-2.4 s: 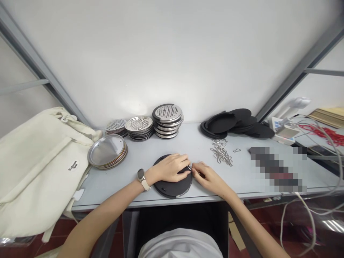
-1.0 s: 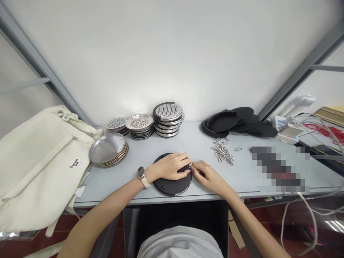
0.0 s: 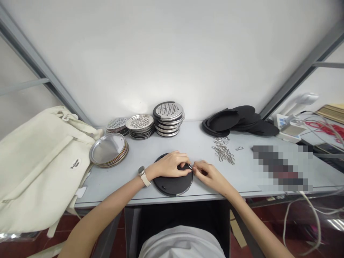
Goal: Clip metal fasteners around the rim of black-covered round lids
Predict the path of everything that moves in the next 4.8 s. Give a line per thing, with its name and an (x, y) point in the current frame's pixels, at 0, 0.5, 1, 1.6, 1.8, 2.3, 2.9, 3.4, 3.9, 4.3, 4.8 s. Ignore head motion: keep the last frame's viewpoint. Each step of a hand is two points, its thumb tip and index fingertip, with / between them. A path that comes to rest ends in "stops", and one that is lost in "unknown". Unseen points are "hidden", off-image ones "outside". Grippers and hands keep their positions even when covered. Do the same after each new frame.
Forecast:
left hand: (190, 171)/(189, 168) (190, 171)/(189, 170) (190, 166)/(190, 166) (186, 162)/(186, 165) (186, 163)/(188, 163) (187, 169)/(185, 165) (186, 169)/(186, 167) (186, 169)/(183, 167) (187, 169)/(185, 166) (190, 170)/(190, 162) (190, 170)/(189, 159)
right hand: (193, 168)/(200, 177) (194, 168)/(198, 175) (195, 166)/(192, 165) (195, 168)/(193, 163) (195, 168)/(191, 163) (194, 168)/(189, 164) (194, 167)/(190, 164) (193, 167)/(190, 163) (193, 167)/(190, 163) (195, 166)/(194, 167) (196, 165)/(191, 161)

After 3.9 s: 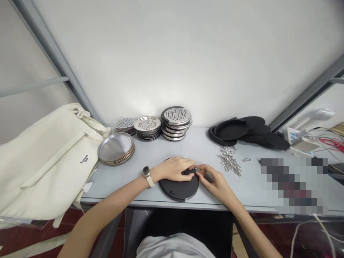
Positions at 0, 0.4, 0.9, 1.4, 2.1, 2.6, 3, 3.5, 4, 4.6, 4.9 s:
left hand: (192, 175)/(190, 171) (195, 176)/(195, 168) (195, 176)/(194, 165) (195, 175)/(195, 168) (195, 175)/(195, 168) (195, 175)/(196, 168) (195, 174)/(197, 168) (195, 174)/(199, 168) stops
right hand: (199, 173)/(196, 169) (201, 172)/(199, 174) (201, 172)/(196, 166) (201, 172)/(196, 169) (200, 171)/(202, 176) (200, 172)/(202, 178) stops

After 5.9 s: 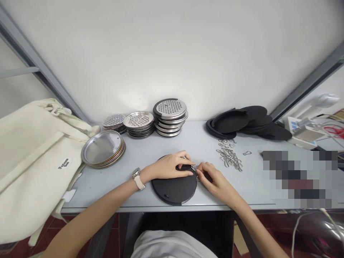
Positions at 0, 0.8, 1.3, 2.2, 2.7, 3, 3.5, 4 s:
left hand: (192, 175)/(197, 167) (193, 179)/(194, 167) (193, 179)/(194, 169) (191, 178)/(195, 172) (190, 180)/(193, 174) (190, 181)/(192, 175) (190, 182)/(192, 172) (190, 180)/(195, 173)

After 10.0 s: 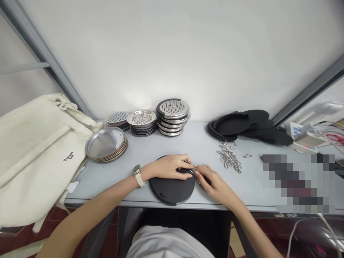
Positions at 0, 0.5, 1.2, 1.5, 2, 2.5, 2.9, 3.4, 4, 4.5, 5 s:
left hand: (191, 177)/(197, 171) (191, 177)/(197, 172) (191, 177)/(192, 172) (191, 178)/(192, 173) (190, 178)/(194, 173) (191, 178)/(194, 170) (191, 178)/(191, 173) (190, 176)/(191, 172) (190, 176)/(192, 173) (190, 171)/(194, 171) (188, 169)/(188, 170)
right hand: (196, 172)/(199, 182) (196, 172)/(199, 182) (196, 173)/(200, 182) (195, 172)/(200, 182) (196, 172)/(200, 182) (193, 171)/(193, 178) (194, 171)/(196, 181) (195, 172)/(196, 173) (196, 171)/(198, 177) stops

